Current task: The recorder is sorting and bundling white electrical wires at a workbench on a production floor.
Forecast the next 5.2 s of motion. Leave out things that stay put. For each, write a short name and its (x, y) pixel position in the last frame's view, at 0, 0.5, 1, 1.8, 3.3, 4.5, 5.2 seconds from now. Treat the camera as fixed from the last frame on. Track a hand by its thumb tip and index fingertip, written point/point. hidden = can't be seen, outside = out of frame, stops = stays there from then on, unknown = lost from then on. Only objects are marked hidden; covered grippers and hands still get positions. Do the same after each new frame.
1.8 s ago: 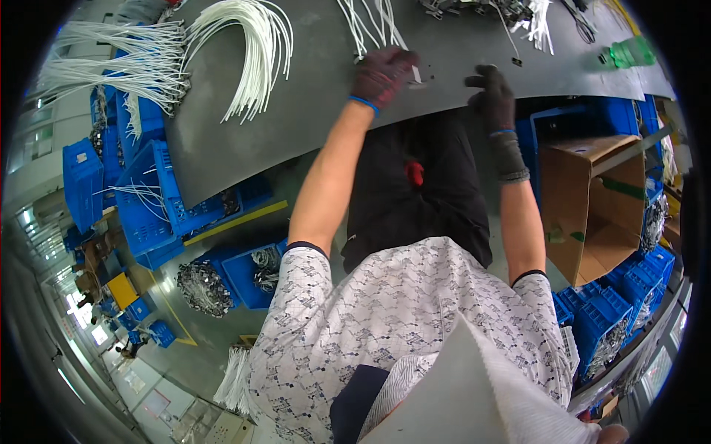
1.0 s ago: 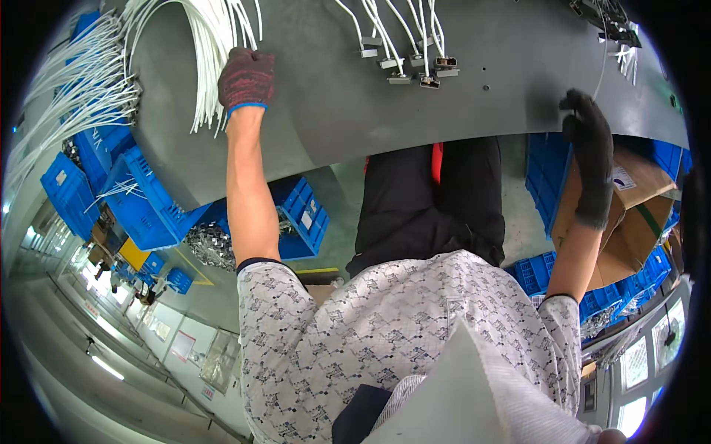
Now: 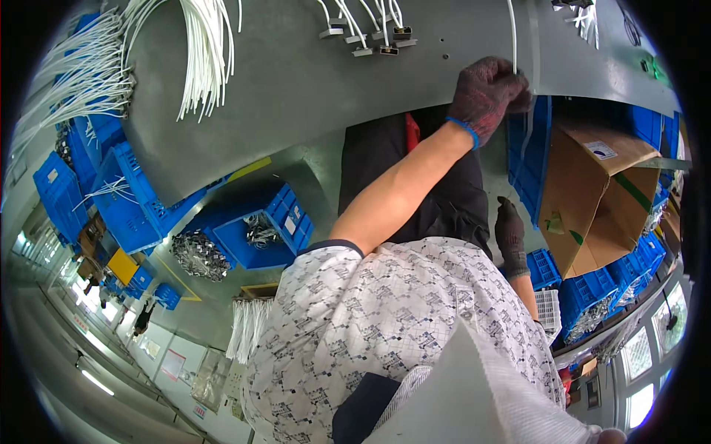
white tube sleeve: (511, 11) (508, 22) (506, 33) hidden hidden hidden hidden
thin wire with metal clip: (533, 94) (502, 116) (510, 154) hidden hidden hidden hidden
thin wire with metal clip: hidden hidden hidden hidden (537, 122) (500, 105) (505, 130)
left hand: (518, 76)/(521, 80) (470, 7)/(471, 7) (519, 115)/(515, 115) (398, 43)/(384, 33) (263, 57)/(261, 56) outside (506, 97)/(501, 99)
right hand: (504, 211)/(501, 201) (505, 227)/(502, 220) (501, 188)/(499, 180) (552, 61)/(552, 47) (494, 233)/(494, 230) (508, 191)/(507, 186) (505, 200)/(506, 191)

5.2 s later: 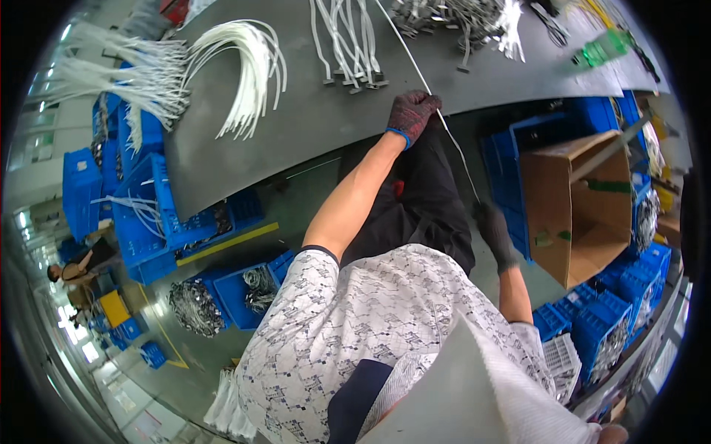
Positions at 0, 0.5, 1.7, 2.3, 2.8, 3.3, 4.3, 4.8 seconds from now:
white tube sleeve: (398, 36) (365, 50) hidden hidden hidden hidden hidden hidden
thin wire with metal clip: (453, 139) (417, 116) hidden hidden hidden hidden hidden hidden
white tube sleeve: hidden hidden (254, 28) (271, 25) (343, 14) (330, 14) (402, 48) (402, 36)
thin wire with metal clip: hidden hidden (454, 23) (478, 54) (470, 135) (467, 126) (443, 131) (432, 101)
left hand: (437, 103)/(437, 108) (403, 87)/(410, 94) (304, 91)/(304, 94) (324, 88)/(326, 84) (446, 77)/(447, 77) (405, 30)/(410, 37) (430, 93)/(435, 102) (444, 109)/(446, 110)
right hand: (477, 211)/(476, 205) (437, 119)/(431, 115) (452, 80)/(452, 75) (496, 139)/(495, 133) (474, 241)/(474, 239) (477, 232)/(476, 230) (461, 164)/(460, 174) (442, 108)/(445, 108)

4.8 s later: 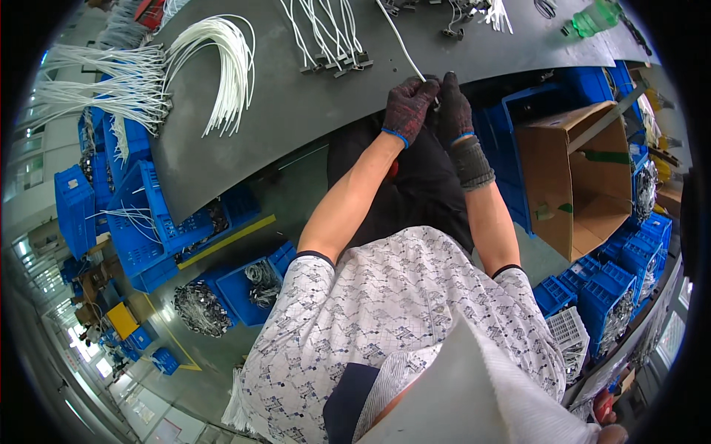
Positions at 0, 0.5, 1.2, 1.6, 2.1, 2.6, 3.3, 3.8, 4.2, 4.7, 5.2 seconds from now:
white tube sleeve: hidden hidden (226, 39) (253, 29) outside outside outside outside outside outside outside
thin wire with metal clip: hidden outside (468, 42) (491, 115) (468, 104) (456, 108) (454, 112) (453, 122) (468, 127) (439, 99) (423, 97)
left hand: (435, 85)/(438, 87) (266, 95)/(259, 98) (282, 93)/(284, 95) (376, 58)/(379, 52) (413, 6)/(420, 12) (390, 14)/(396, 15) (383, 28)/(388, 29) (382, 36)/(385, 36) (438, 77)/(439, 78) (368, 23)/(373, 21) (342, 24)/(338, 27)
right hand: (433, 84)/(436, 84) (454, 38)/(465, 29) (475, 137)/(479, 123) (480, 220)/(481, 222) (480, 211)/(480, 211) (477, 215)/(479, 218) (480, 221)/(481, 222) (483, 222)/(484, 221) (475, 208)/(476, 210) (470, 189)/(472, 189) (479, 195)/(480, 184)

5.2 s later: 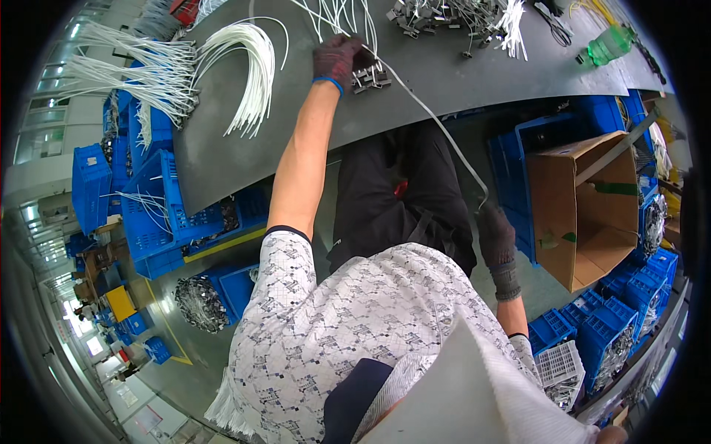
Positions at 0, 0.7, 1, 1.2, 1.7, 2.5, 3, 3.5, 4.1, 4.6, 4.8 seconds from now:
white tube sleeve: (298, 3) (406, 35) (409, 39) (424, 39) (377, 46) (395, 50) (355, 25) hidden hidden hidden hidden
thin wire with metal clip: (433, 117) (454, 117) (456, 118) (456, 119) (433, 107) (421, 107) hidden hidden hidden hidden hidden
white tube sleeve: (256, 18) (256, 18) (256, 18) (256, 18) (256, 18) (256, 18) (256, 18) (260, 9) (262, 20) outside (323, 17)
thin wire with metal clip: hidden hidden hidden hidden hidden hidden hidden hidden (488, 149) (455, 127) (456, 142)
left hand: (363, 42)/(360, 44) (454, 102)/(458, 108) (449, 97)/(455, 101) (458, 107)/(463, 112) (429, 94)/(434, 95) (411, 88)/(418, 91) (376, 65)/(380, 68) (300, 63)/(295, 66) (354, 80)/(357, 76) (406, 30)/(407, 34) (412, 48)/(415, 54)
right hand: (481, 217)/(483, 206) (461, 149)/(457, 149) (473, 145)/(472, 142) (468, 123)/(469, 116) (432, 117)/(438, 95) (420, 117)/(422, 109) (442, 102)/(443, 93) (469, 54)/(487, 53) (493, 256)/(493, 255) (486, 233)/(484, 231) (486, 238)/(484, 235)

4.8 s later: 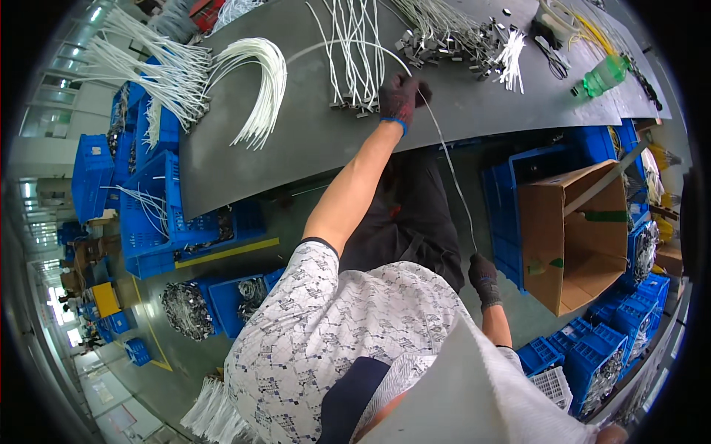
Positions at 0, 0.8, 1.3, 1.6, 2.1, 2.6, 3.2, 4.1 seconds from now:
white tube sleeve: (342, 41) (389, 56) (354, 49) hidden hidden hidden hidden hidden
thin wire with metal clip: (452, 169) (438, 144) (405, 117) hidden hidden hidden hidden hidden
white tube sleeve: hidden hidden hidden hidden (279, 52) (275, 54) (331, 70) (390, 67)
thin wire with metal clip: hidden hidden hidden hidden (474, 50) (489, 60) (483, 172) (461, 187)
left hand: (417, 77)/(420, 83) (447, 149)/(450, 150) (410, 120)/(412, 123) (305, 109)/(293, 111) (280, 126)/(277, 127) (305, 128)/(306, 134) (407, 98)/(408, 98) (445, 148)/(446, 144)
right hand: (475, 263)/(474, 261) (453, 140)/(446, 143) (410, 124)/(413, 104) (479, 69)/(498, 67) (477, 88)/(492, 92) (501, 105)/(504, 104) (474, 276)/(473, 274) (475, 242)/(474, 240)

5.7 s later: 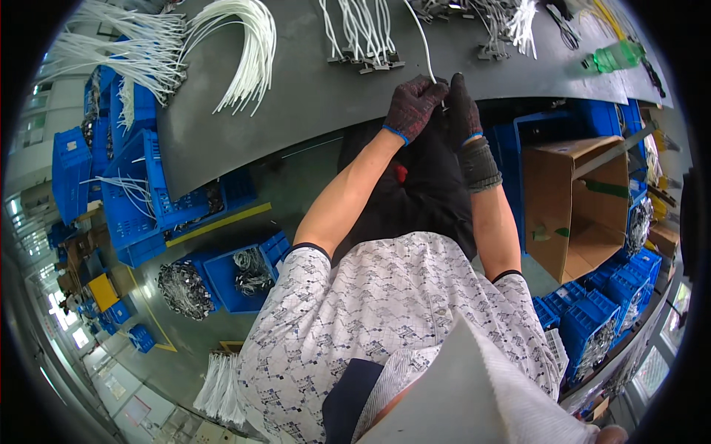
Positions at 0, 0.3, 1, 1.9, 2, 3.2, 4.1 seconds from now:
white tube sleeve: hidden hidden (257, 28) (353, 28) (362, 26) (401, 41) hidden
thin wire with metal clip: hidden hidden (493, 17) (487, 145) (484, 129) (460, 132) hidden
left hand: (441, 87)/(443, 88) (353, 58)/(346, 54) (286, 113)/(284, 115) (447, 76)/(446, 76) (455, 76)/(454, 76) (459, 115)/(460, 119) (278, 82)/(269, 86)
right hand: (439, 102)/(453, 73) (484, 70)/(499, 62) (496, 69)/(505, 67) (478, 249)/(476, 244) (477, 245)/(475, 241) (469, 128)/(466, 127) (506, 58)/(523, 58)

